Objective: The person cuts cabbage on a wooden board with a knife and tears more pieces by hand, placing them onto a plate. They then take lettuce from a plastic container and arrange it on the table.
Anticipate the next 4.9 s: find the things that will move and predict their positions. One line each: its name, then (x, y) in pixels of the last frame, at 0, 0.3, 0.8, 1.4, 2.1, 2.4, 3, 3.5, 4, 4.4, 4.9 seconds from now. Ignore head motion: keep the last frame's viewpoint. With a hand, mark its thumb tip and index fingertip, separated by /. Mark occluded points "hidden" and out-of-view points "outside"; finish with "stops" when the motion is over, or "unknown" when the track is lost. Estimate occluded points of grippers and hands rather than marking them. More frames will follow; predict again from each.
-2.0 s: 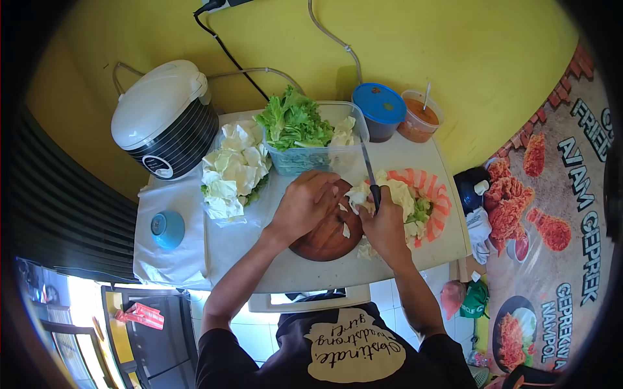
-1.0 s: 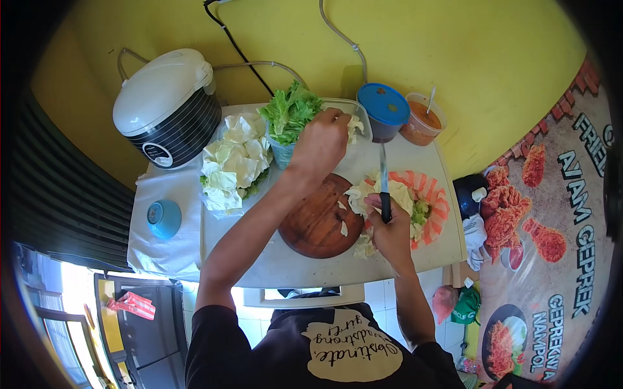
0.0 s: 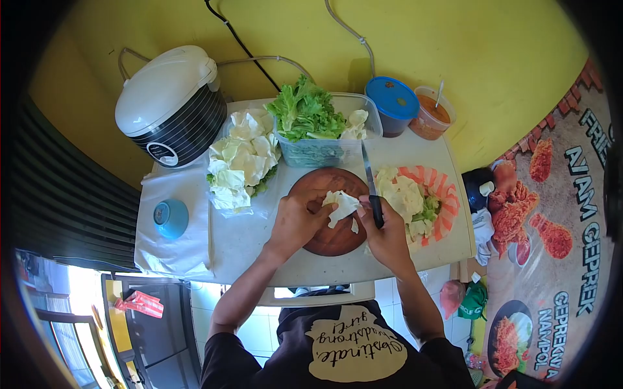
black-handled knife: (371, 187) (344, 214) (338, 209) (371, 233) (367, 143) (400, 95) (358, 137) (391, 83) (440, 129) (422, 164) (418, 119)
pointed pale cabbage piece: (341, 206) (332, 200) (333, 198) (317, 205) (345, 179) (368, 117) (363, 122) hidden hidden hidden hidden
small cabbage offcut: hidden hidden hidden (342, 199) (342, 199) (344, 201) (349, 174) (363, 115) (366, 121) hidden hidden
crinkled white cabbage piece: hidden hidden hidden hidden hidden hidden hidden (388, 192) (391, 205) (377, 194) (371, 139)
left hand: (330, 209)/(324, 185) (324, 204)/(316, 190) (326, 201)/(320, 189) (316, 209)/(312, 189) (338, 184)/(337, 167) (336, 201)/(341, 184) (345, 179)/(326, 132) (370, 202)/(370, 181) (400, 217)/(394, 196) (361, 195)/(371, 178) (331, 205)/(330, 183)
right hand: (361, 209)/(364, 197) (350, 244)/(352, 217) (346, 239)/(346, 208) (382, 268)/(383, 242) (351, 178)/(356, 169) (378, 118)/(384, 120) (350, 168)/(344, 157) (377, 107)/(377, 104) (419, 150)/(413, 146) (401, 189)/(400, 173) (379, 145)/(384, 141)

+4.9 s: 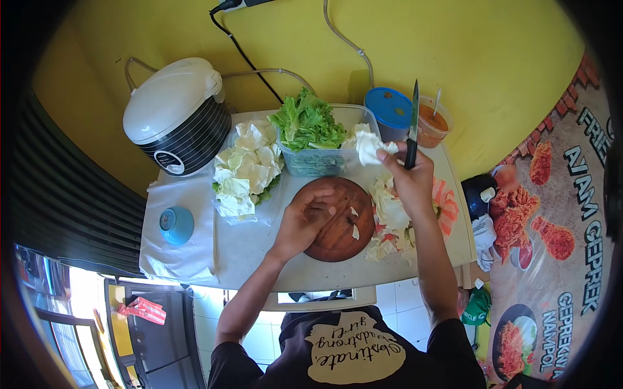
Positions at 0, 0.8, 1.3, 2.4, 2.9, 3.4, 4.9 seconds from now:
black-handled knife: (414, 127) (432, 151) (431, 165) (345, 230) (343, 232) (344, 237) (327, 231)
large pale cabbage leaf: hidden (397, 215) (387, 194) (320, 208) (321, 210) (321, 212) (326, 213)
left hand: (333, 212)/(331, 191) (388, 226)/(388, 212) (374, 202)/(376, 189) (313, 237)/(327, 220) (310, 235)/(325, 220) (311, 241)/(325, 226) (313, 223)/(302, 212)
right hand: (377, 154)/(382, 150) (418, 170)/(409, 170) (414, 185)/(410, 181) (353, 255)/(358, 244) (350, 254)/(358, 251) (351, 261)/(358, 256) (336, 257)/(346, 257)

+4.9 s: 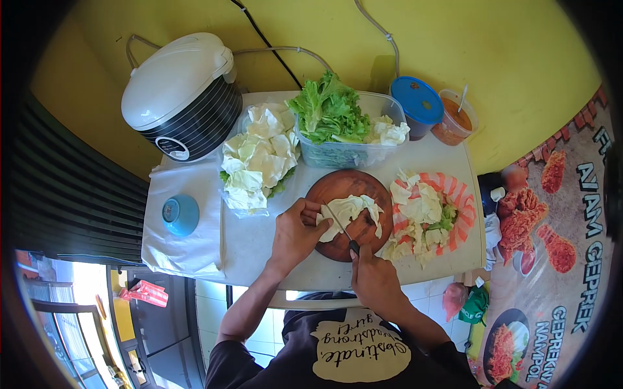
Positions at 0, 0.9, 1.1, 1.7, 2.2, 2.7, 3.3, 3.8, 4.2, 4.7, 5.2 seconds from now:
black-handled knife: (344, 230) (345, 231) (353, 233) (345, 230) (364, 215) (367, 213) (468, 190) (389, 192) (429, 113) (414, 105) (383, 176)
large pale cabbage leaf: (344, 211) (347, 213) (350, 212) (350, 212) (350, 212) (350, 212) (350, 212) (350, 212) (350, 212) (357, 209) (367, 199)
white cabbage slice: hidden (325, 225) (323, 229) (330, 243) (317, 234) (314, 230) (325, 230) (359, 217) (393, 138) (390, 133) (390, 133)
left hand: (329, 221)/(318, 208) (326, 223)/(318, 211) (322, 226)/(314, 213) (330, 242)/(316, 229) (317, 233)/(302, 225) (313, 231)/(300, 221) (324, 230)/(314, 212) (357, 216)/(350, 196) (356, 209)/(349, 183) (348, 217)/(347, 191) (363, 199)/(361, 183)
right hand: (352, 259)/(362, 258) (358, 258)/(369, 258) (358, 252)/(363, 246) (343, 245)/(343, 237) (350, 237)/(356, 229) (368, 234)/(369, 226) (459, 212)/(459, 205) (383, 216)/(385, 201) (398, 146)/(402, 140) (406, 128)/(405, 133) (380, 197)/(380, 188)

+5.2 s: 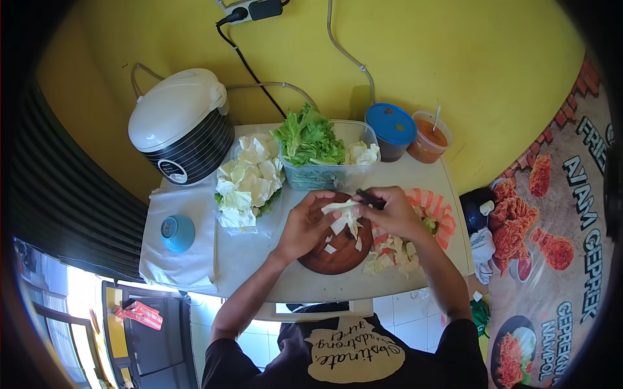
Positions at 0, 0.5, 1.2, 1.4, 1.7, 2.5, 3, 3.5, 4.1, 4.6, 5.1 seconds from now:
black-handled knife: (356, 192) (384, 125) (436, 206) (431, 200) (386, 207) (411, 204) (435, 187) (374, 208) (341, 233) stops
large pale cabbage leaf: (344, 213) (365, 153) (362, 151) (362, 151) (362, 151) hidden hidden hidden hidden hidden hidden
broad pale cabbage piece: hidden hidden hidden hidden hidden (405, 214) (411, 204) (339, 215) (337, 221) stops
left hand: (339, 212)/(337, 199) (343, 234)/(355, 220) (327, 250)/(331, 234) (324, 249)/(331, 238) (325, 244)/(330, 238) (364, 157)/(363, 154) (381, 197)/(379, 172) (331, 229)/(332, 216) (322, 238)/(323, 226) (323, 235)/(323, 220) (325, 232)/(324, 219)
right hand: (355, 210)/(355, 202) (375, 144)/(373, 149) (437, 220)/(439, 221) (426, 212)/(430, 218) (391, 217)/(394, 213) (406, 222)/(415, 214) (426, 204)/(425, 212) (377, 233)/(375, 219) (355, 263)/(350, 236) (352, 268)/(345, 237) (354, 273)/(346, 239)

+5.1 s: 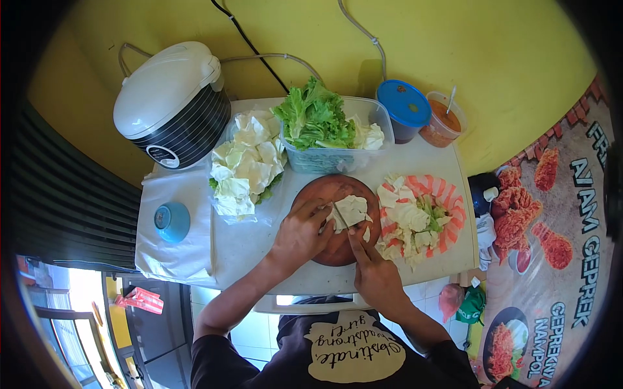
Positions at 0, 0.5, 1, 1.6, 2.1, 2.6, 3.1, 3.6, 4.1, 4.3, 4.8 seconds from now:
black-handled knife: (346, 225) (362, 242) (379, 198) (388, 106) (380, 162) (419, 97) (422, 136) (430, 189) (386, 193) (353, 218) (341, 216)
broad pale cabbage piece: (349, 212) (354, 211) (358, 216) (371, 131) (377, 138) hidden hidden hidden hidden hidden hidden
flat cabbage slice: hidden (327, 223) (340, 216) (355, 209) (362, 196) (377, 121) (371, 136) (371, 136) hidden hidden hidden
tapered pale cabbage piece: hidden hidden hidden hidden hidden hidden (408, 218) (414, 208) (350, 200) (337, 209) (339, 204)
left hand: (331, 222)/(330, 208) (321, 230)/(323, 203) (351, 223)/(347, 195) (349, 215)/(349, 198) (360, 199)/(359, 183) (347, 213)/(346, 192) (335, 227)/(338, 209) (365, 231)/(370, 208) (334, 217)/(340, 199) (323, 232)/(327, 213) (329, 225)/(326, 208)
right hand: (361, 266)/(354, 231) (372, 278)/(373, 249) (364, 228)/(371, 218) (383, 127)/(384, 128) (375, 192)/(379, 184) (393, 119)/(395, 122) (412, 157)/(412, 162) (421, 225)/(429, 210) (380, 227)/(385, 203) (365, 251)/(368, 220) (356, 254)/(351, 223)

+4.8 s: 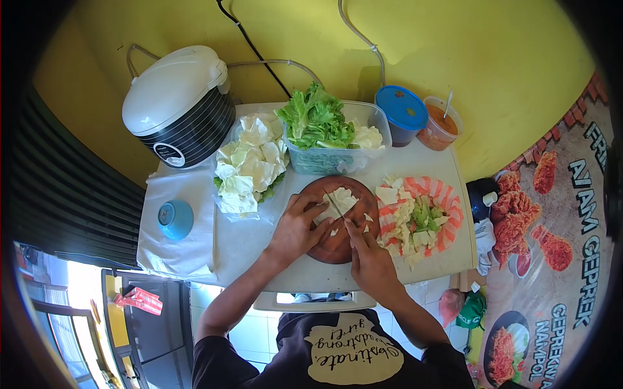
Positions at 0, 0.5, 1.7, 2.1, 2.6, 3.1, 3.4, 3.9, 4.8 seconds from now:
black-handled knife: (341, 214) (341, 217) (381, 170) (357, 125) (372, 165) (406, 90) (438, 110) (429, 162) (432, 157)
tapered pale cabbage piece: (339, 202) (340, 200) (369, 163) (365, 141) (371, 140) hidden hidden hidden hidden
small white cabbage slice: hidden hidden (288, 236) (289, 235) (314, 225) (390, 120) (374, 127) stops
left hand: (329, 223)/(327, 207) (329, 222)/(328, 206) (291, 243)/(288, 236) (290, 241)/(286, 231) (310, 229)/(307, 217) (381, 187)/(375, 161) (382, 186)/(358, 153) (382, 186)/(357, 156) (399, 205)/(395, 184)
right hand: (355, 251)/(351, 220) (357, 257)/(350, 222) (369, 177)/(377, 161) (365, 140)/(381, 152) (356, 191)/(355, 183) (392, 112)/(394, 113) (422, 129)/(413, 132) (423, 184)/(419, 183) (417, 184)/(416, 182)

